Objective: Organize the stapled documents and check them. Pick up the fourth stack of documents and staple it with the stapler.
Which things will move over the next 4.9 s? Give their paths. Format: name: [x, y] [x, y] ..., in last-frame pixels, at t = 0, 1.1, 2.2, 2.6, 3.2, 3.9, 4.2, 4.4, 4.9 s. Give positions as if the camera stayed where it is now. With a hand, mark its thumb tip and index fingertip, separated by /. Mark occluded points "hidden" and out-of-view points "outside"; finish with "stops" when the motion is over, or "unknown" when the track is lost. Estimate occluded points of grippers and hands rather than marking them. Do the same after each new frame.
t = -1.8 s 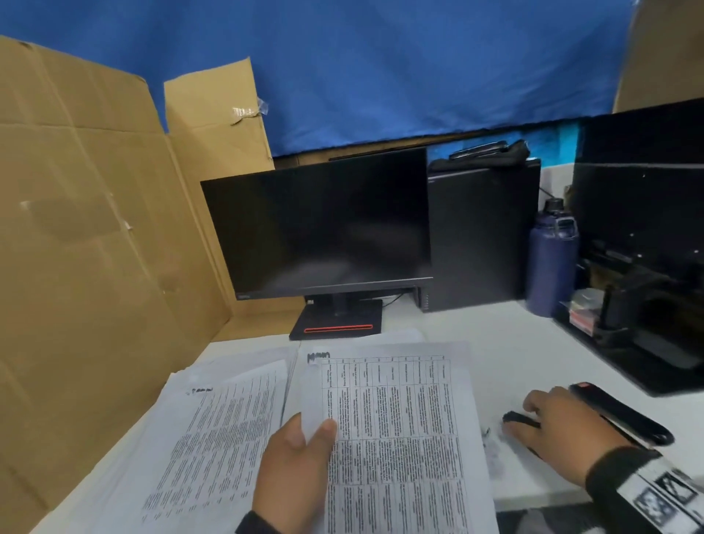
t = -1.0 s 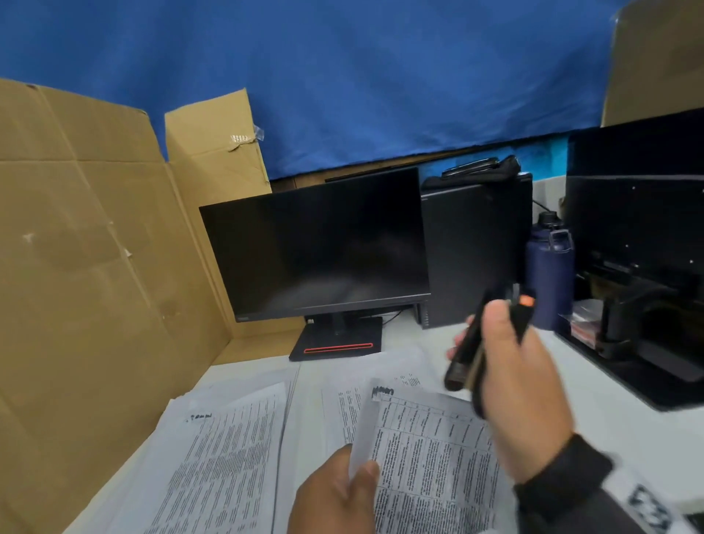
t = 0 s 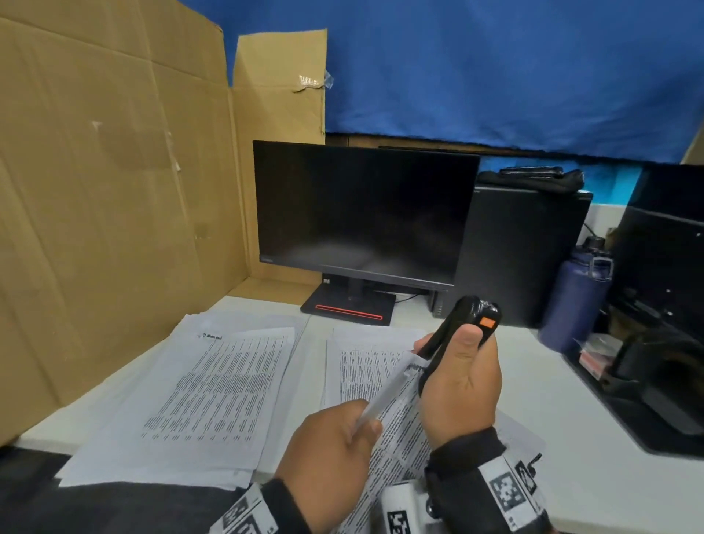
black stapler with orange tab: [456, 336] [596, 458] hidden hidden hidden [580, 456] stops
small black staple remover: [528, 453] [528, 453] [516, 434] [494, 414] [447, 369] [509, 414] [475, 392] [433, 428] [437, 443]
printed document packet: [401, 446] [416, 386] [387, 357] stops
printed document packet with handwritten heading: [215, 394] [215, 394] [215, 394] [216, 379] [341, 353] [398, 430] [404, 463] [416, 496] [420, 508]
left hand: [377, 412]/[361, 443] [351, 351]/[338, 355] [165, 375]/[154, 364] [165, 336]/[166, 334] [263, 349]/[267, 319] [335, 369]/[334, 363] [356, 392]/[361, 385] [378, 409]/[388, 399] [395, 406]/[408, 411]
right hand: [483, 331]/[445, 324] [572, 421]/[593, 459] [513, 457]/[523, 449] [482, 408]/[495, 419] [401, 371]/[399, 359] [462, 437]/[464, 423] [456, 396]/[458, 387] [401, 436]/[402, 407] [403, 447]/[425, 433]

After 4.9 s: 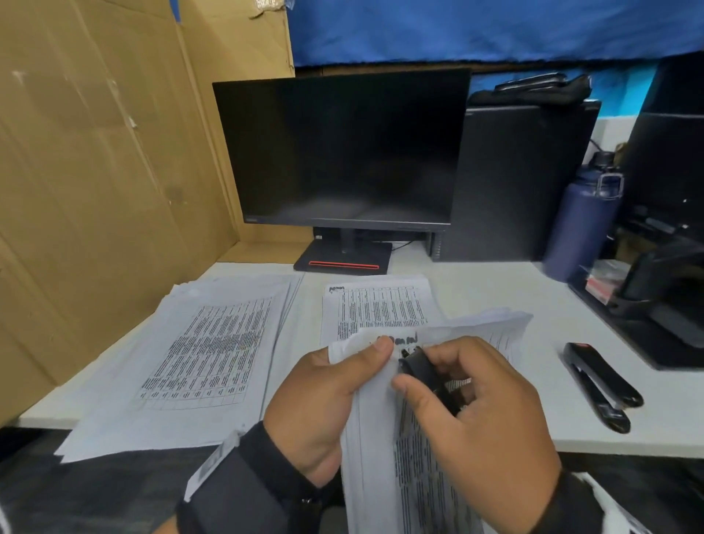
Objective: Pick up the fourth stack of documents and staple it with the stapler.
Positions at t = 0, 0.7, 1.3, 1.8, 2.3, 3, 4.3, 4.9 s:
small black staple remover: [426, 377] [422, 380] [431, 379] [427, 376] [437, 372] [433, 366] [415, 369] [516, 360]
printed document packet with handwritten heading: [418, 446] [420, 452] [425, 448] [415, 447] [424, 437] [427, 436] [422, 444] [409, 422]
left hand: [386, 347]/[403, 351] [379, 345]/[399, 347] [387, 353]/[408, 356] [388, 350]/[405, 358] [383, 341]/[404, 346] [390, 347]/[411, 349] [382, 356]/[396, 359] [331, 330]/[349, 342]
right hand: [397, 388]/[420, 371] [395, 390]/[414, 385] [402, 386]/[419, 379] [398, 385]/[413, 368] [408, 380]/[416, 362] [407, 377]/[422, 354] [408, 368]/[410, 366] [503, 353]/[521, 348]

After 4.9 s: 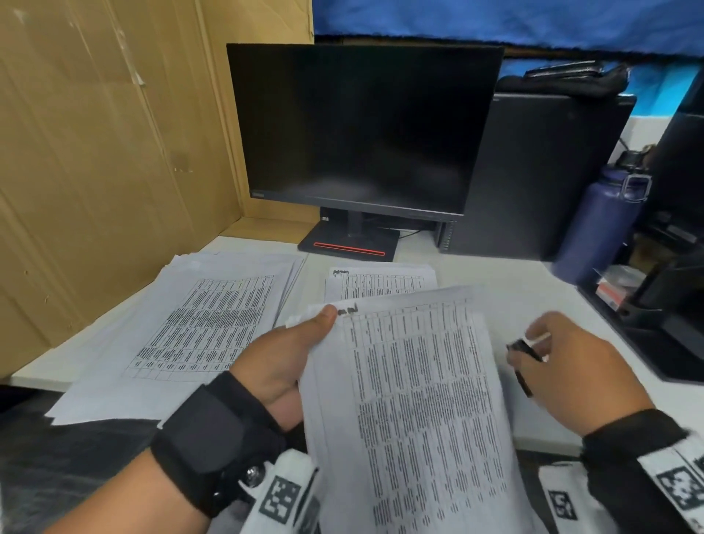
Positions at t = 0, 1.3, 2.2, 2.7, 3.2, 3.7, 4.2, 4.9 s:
small black staple remover: [524, 359] [553, 394] stops
printed document packet with handwritten heading: [409, 413] [412, 443] [399, 435] [400, 447] [416, 445] [340, 375] [312, 311] [401, 282]
left hand: [335, 313]/[352, 327] [405, 350]/[410, 361] [389, 338]/[401, 355] [409, 348]/[412, 368] [411, 352]/[421, 357] [295, 258]/[303, 270] [213, 201]/[229, 208] [312, 123]/[330, 148]
right hand: [510, 351]/[529, 347] [425, 369]/[430, 373] [421, 359]/[418, 353] [427, 368]/[433, 379] [435, 368]/[438, 383] [429, 404]/[428, 405] [380, 471]/[364, 472] [480, 272]/[457, 258]

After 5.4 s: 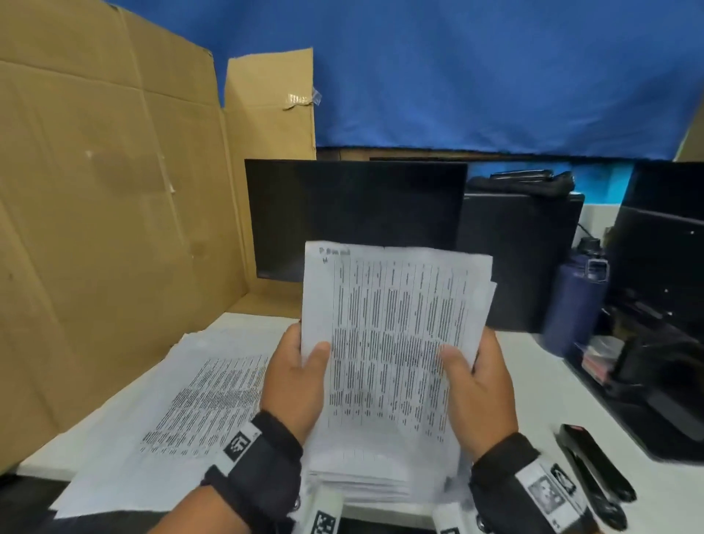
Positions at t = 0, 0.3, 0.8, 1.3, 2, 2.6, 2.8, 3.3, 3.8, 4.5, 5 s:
printed document packet with handwritten heading: [394, 352] [379, 362] [382, 362] [384, 363] [385, 341] [382, 356] [382, 352] [387, 361] [380, 324] [383, 359] [384, 350]
left hand: [321, 342]/[330, 326] [304, 390]/[317, 376] [313, 354]/[327, 340] [317, 358]/[324, 340] [325, 358]/[328, 341] [332, 401]/[337, 379] [329, 389]/[338, 384] [366, 310]/[367, 313] [325, 342]/[337, 317] [336, 374]/[338, 365] [323, 351]/[326, 376]
right hand: [446, 345]/[445, 327] [445, 371]/[442, 343] [446, 337]/[453, 315] [452, 330]/[444, 324] [447, 333]/[445, 324] [447, 364]/[435, 360] [441, 362]/[429, 353] [423, 320]/[415, 321] [436, 329]/[432, 317] [435, 380]/[427, 362] [434, 373]/[427, 357]

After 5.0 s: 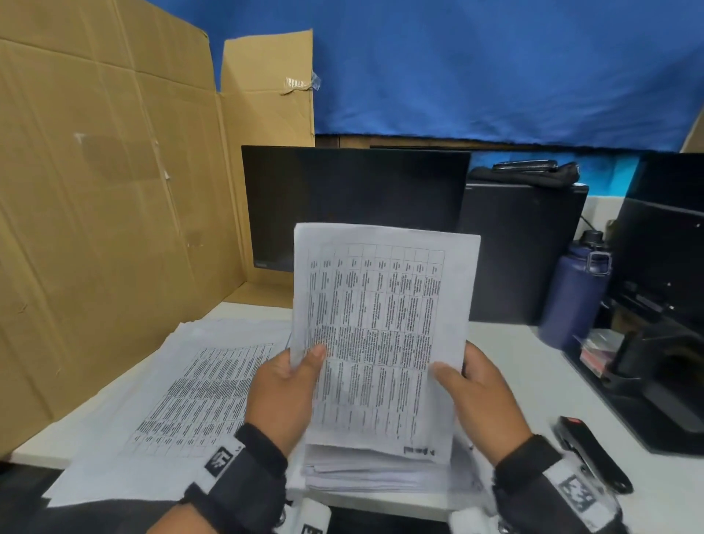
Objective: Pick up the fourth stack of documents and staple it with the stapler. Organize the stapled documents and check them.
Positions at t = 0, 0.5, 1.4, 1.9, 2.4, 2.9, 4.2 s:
black stapler with orange tab: [594, 454] [592, 436] [519, 371] [516, 355] [533, 337] [589, 464] hidden
small black staple remover: [548, 471] [548, 471] [548, 471] [548, 471] [548, 471] [548, 471] [475, 426]
printed document packet with handwritten heading: [382, 341] [376, 444] [440, 494] [426, 500] [426, 468] [400, 391] [361, 377]
left hand: [320, 342]/[323, 367] [316, 419]/[303, 449] [366, 449]/[334, 486] [370, 447]/[340, 487] [357, 435]/[335, 470] [323, 396]/[326, 390] [143, 354]/[153, 350]
right hand: [433, 365]/[426, 349] [578, 440]/[605, 452] [511, 350]/[500, 342] [518, 317]/[482, 336] [533, 305]/[529, 312] [556, 432]/[588, 464] [510, 414]/[500, 406]

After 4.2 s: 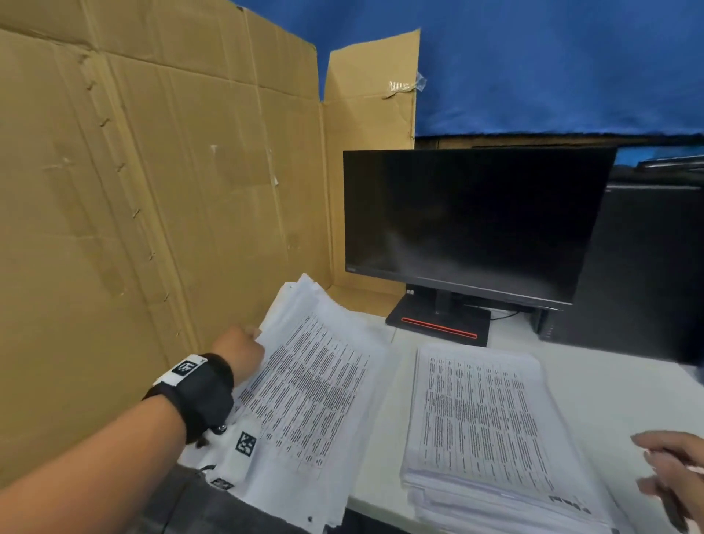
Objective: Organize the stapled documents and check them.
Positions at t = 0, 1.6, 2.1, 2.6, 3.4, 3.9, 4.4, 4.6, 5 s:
small black staple remover: [671, 498] hidden outside outside outside outside outside outside outside
printed document packet with uneven sheets: [308, 391] hidden outside outside outside outside outside outside outside

